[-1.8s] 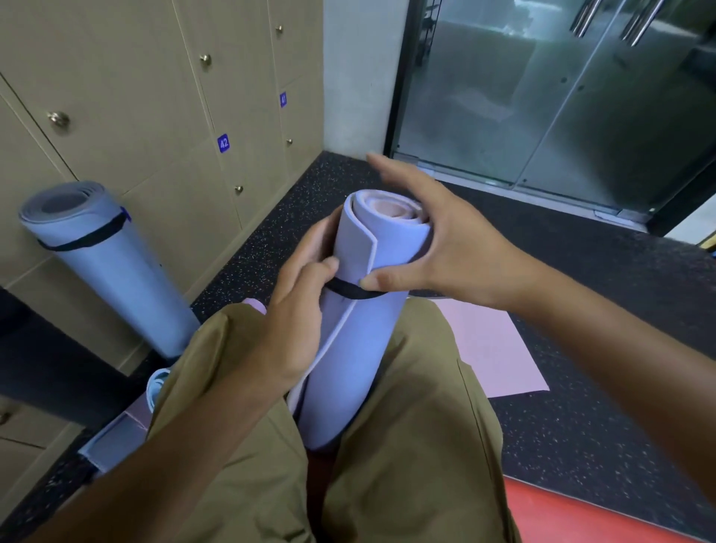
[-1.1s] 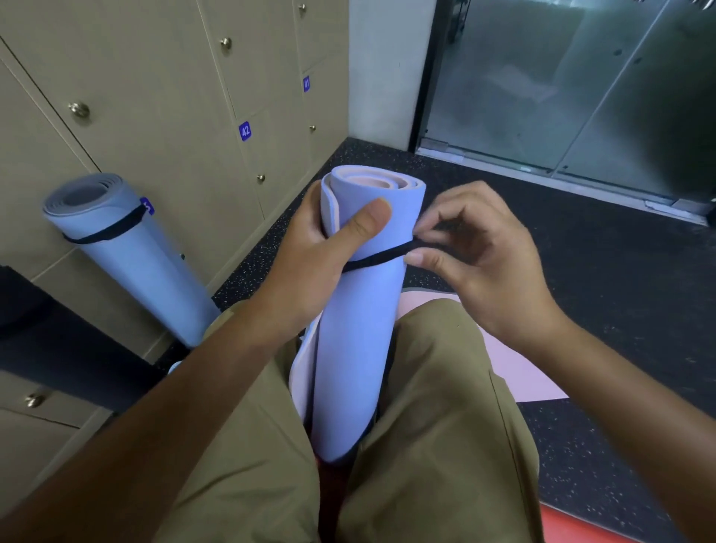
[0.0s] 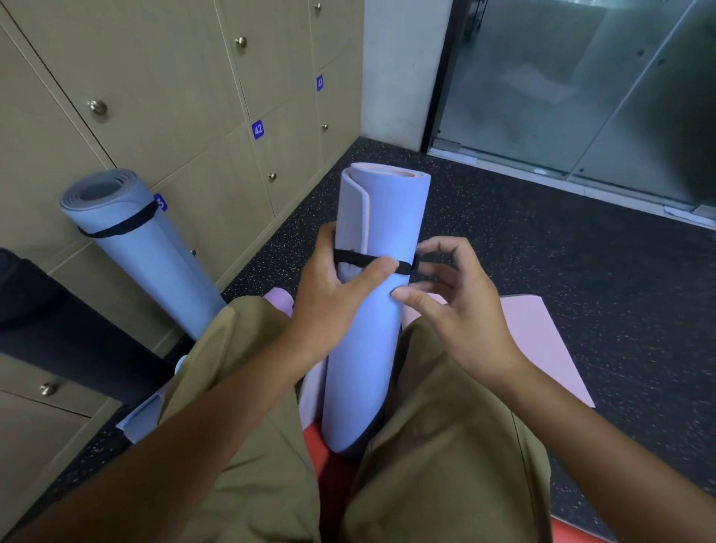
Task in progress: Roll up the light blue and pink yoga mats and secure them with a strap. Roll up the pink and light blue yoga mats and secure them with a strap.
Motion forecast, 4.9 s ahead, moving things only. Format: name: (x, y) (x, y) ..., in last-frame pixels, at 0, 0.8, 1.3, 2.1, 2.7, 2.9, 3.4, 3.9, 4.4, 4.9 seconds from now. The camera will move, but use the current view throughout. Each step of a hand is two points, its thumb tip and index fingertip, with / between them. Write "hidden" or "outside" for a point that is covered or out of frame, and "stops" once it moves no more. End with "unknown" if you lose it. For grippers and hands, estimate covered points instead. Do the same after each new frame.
light blue yoga mat with pink underside: (367, 313) (360, 293) (299, 182) (178, 356) (149, 387) stops
black elastic strap: (373, 262) (365, 242) (310, 115) (215, 302) (208, 317) stops
pink yoga mat with teal underside: (537, 347) (537, 347) (537, 347) (537, 347) (537, 347) (537, 347) (537, 347) (537, 347) (460, 338) (466, 334)
left hand: (390, 259)/(364, 229) (373, 287)/(343, 243) (324, 163)/(289, 129) (208, 328)/(185, 303) (251, 278)/(243, 267) (304, 262)/(297, 255) (361, 277)/(357, 272) (355, 297)/(352, 294) (361, 306)/(358, 304) (370, 286)/(366, 284)
right hand: (395, 291)/(418, 256) (384, 273)/(397, 244) (383, 209)/(388, 195) (349, 254)/(352, 241) (357, 250)/(359, 240) (370, 249)/(372, 241) (401, 291)/(403, 285) (406, 306)/(402, 290) (411, 310)/(412, 295) (431, 303)/(429, 294)

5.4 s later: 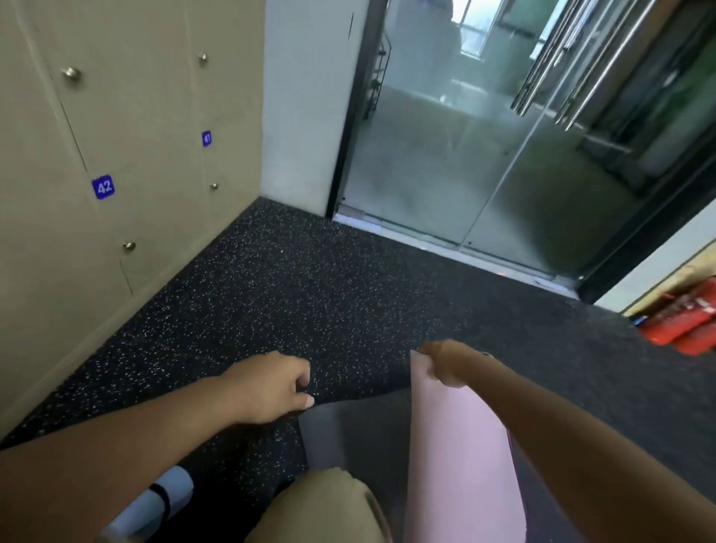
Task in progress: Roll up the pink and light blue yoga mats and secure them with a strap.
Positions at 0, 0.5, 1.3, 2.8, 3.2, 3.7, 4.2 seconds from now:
pink yoga mat with teal underside: (462, 453) (491, 442) hidden hidden hidden hidden hidden
left hand: (313, 399)/(309, 383) (328, 393)/(328, 338) outside/(13, 423) unknown
right hand: (438, 370)/(421, 344) (497, 251)/(487, 225) outside/(405, 445) unknown

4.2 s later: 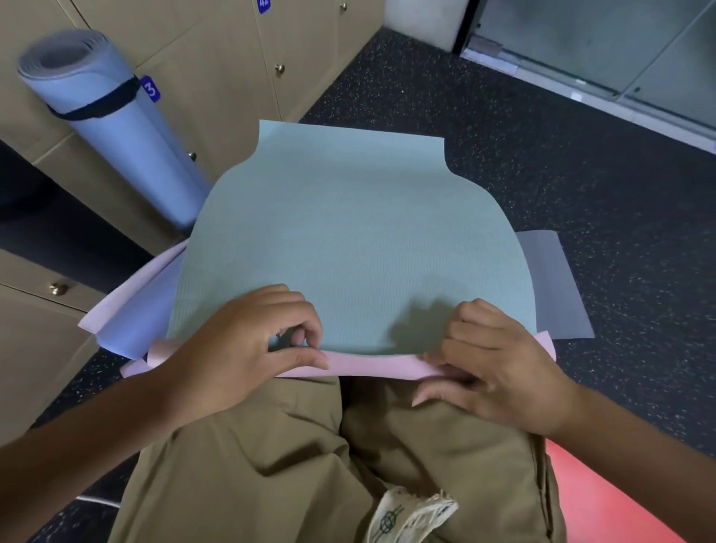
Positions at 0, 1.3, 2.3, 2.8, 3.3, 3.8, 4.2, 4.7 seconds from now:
pink yoga mat with teal underside: (352, 263) (355, 284) (378, 275) (363, 268) (359, 277) (363, 249) (367, 243) (373, 229)
left hand: (332, 360)/(305, 352) (331, 358)/(314, 363) (356, 328)/(326, 329) (354, 364)/(349, 332) (353, 363)/(351, 346) (359, 326)/(349, 313) (363, 323)/(351, 305) (365, 304)/(361, 284)
right hand: (411, 379)/(440, 358) (430, 371)/(454, 358) (430, 350)/(477, 337) (420, 331)/(477, 324) (424, 359)/(450, 328) (416, 322)/(443, 311) (423, 308)/(454, 293) (428, 315)/(457, 288)

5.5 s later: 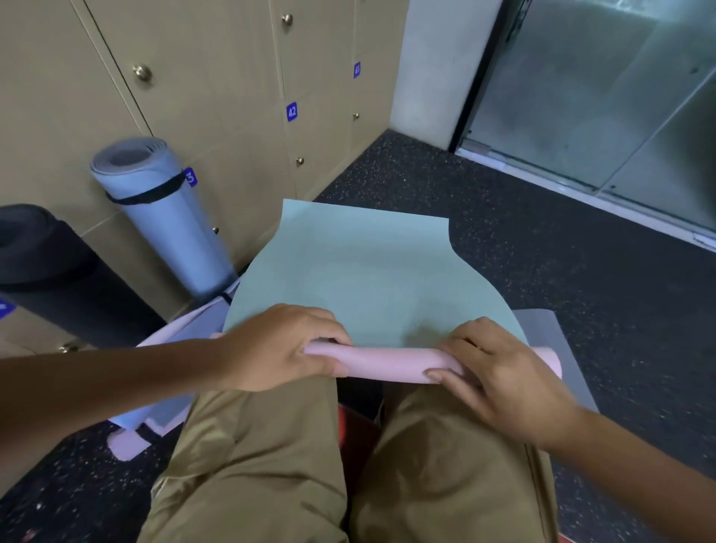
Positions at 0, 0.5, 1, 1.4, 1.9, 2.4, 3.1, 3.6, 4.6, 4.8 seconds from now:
pink yoga mat with teal underside: (369, 308) (365, 298) (359, 302) (363, 294) (367, 291) (365, 282) (369, 280) (372, 279) (393, 239) (396, 256)
left hand: (349, 368)/(352, 355) (341, 347)/(341, 335) (347, 347)/(322, 337) (346, 325)/(333, 326) (350, 342)/(358, 299) (349, 309)/(358, 296) (360, 299)/(328, 288) (368, 284)/(330, 279) (377, 257)/(345, 210) (383, 286)/(350, 230)
right hand: (435, 367)/(444, 352) (425, 348)/(436, 343) (420, 338)/(434, 330) (425, 338)/(432, 319) (420, 318)/(427, 312) (419, 322)/(429, 301) (421, 289)/(427, 291) (410, 300)/(421, 280) (428, 265)/(450, 218) (450, 305)/(468, 241)

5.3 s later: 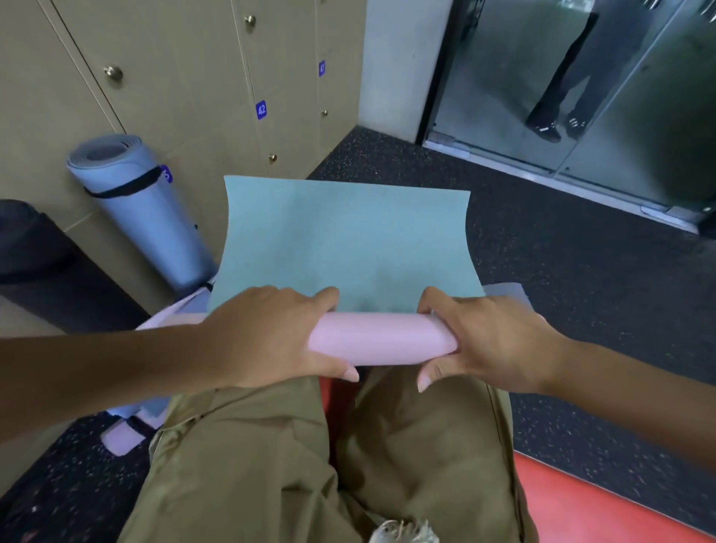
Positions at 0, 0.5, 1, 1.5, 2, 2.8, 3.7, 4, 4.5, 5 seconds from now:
pink yoga mat with teal underside: (358, 308) (358, 316) (358, 299) (347, 286) (355, 283) (352, 272) (349, 258) (353, 251) stops
left hand: (357, 378)/(322, 321) (358, 386)/(327, 353) (354, 350)/(334, 320) (346, 311)/(328, 310) (352, 285)/(333, 295) (350, 283)/(345, 271) (348, 296)/(334, 251) (354, 272)/(334, 257) (344, 247)/(331, 238) (337, 275)/(316, 234)
right hand: (414, 388)/(427, 324) (401, 385)/(411, 340) (400, 347)/(405, 329) (389, 306)/(393, 308) (401, 279)/(409, 288) (392, 249)/(396, 259) (390, 235)/(415, 257) (402, 232)/(410, 248) (397, 228)/(408, 249) (392, 221)/(403, 249)

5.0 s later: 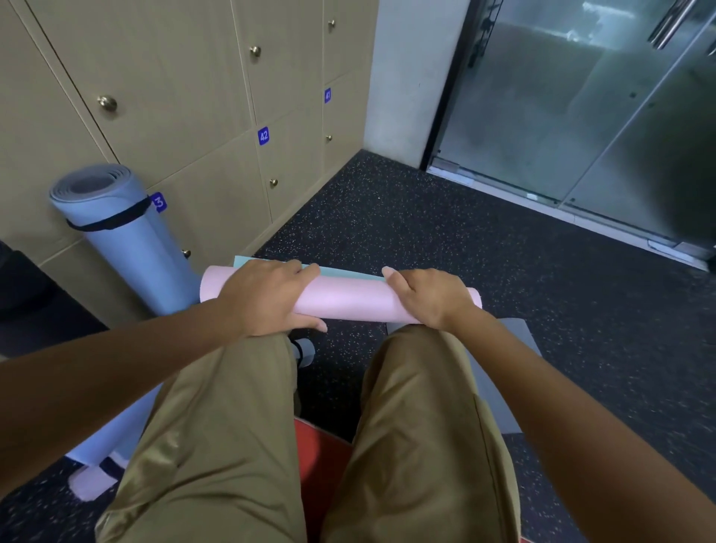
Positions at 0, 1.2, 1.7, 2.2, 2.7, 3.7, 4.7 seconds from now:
pink yoga mat with teal underside: (345, 297) (355, 258) (362, 366) (364, 418) (361, 395) (384, 339) (384, 368)
left hand: (326, 329)/(306, 281) (321, 277)/(311, 237) (318, 411)/(300, 341) (318, 467)/(296, 401) (355, 426)/(349, 357) (399, 369)/(367, 331) (418, 386)/(405, 303)
right hand: (388, 271)/(399, 299) (397, 299)/(406, 250) (428, 432)/(438, 359) (419, 471)/(432, 400) (426, 423)/(421, 386) (508, 307)/(528, 287) (393, 307)/(410, 201)

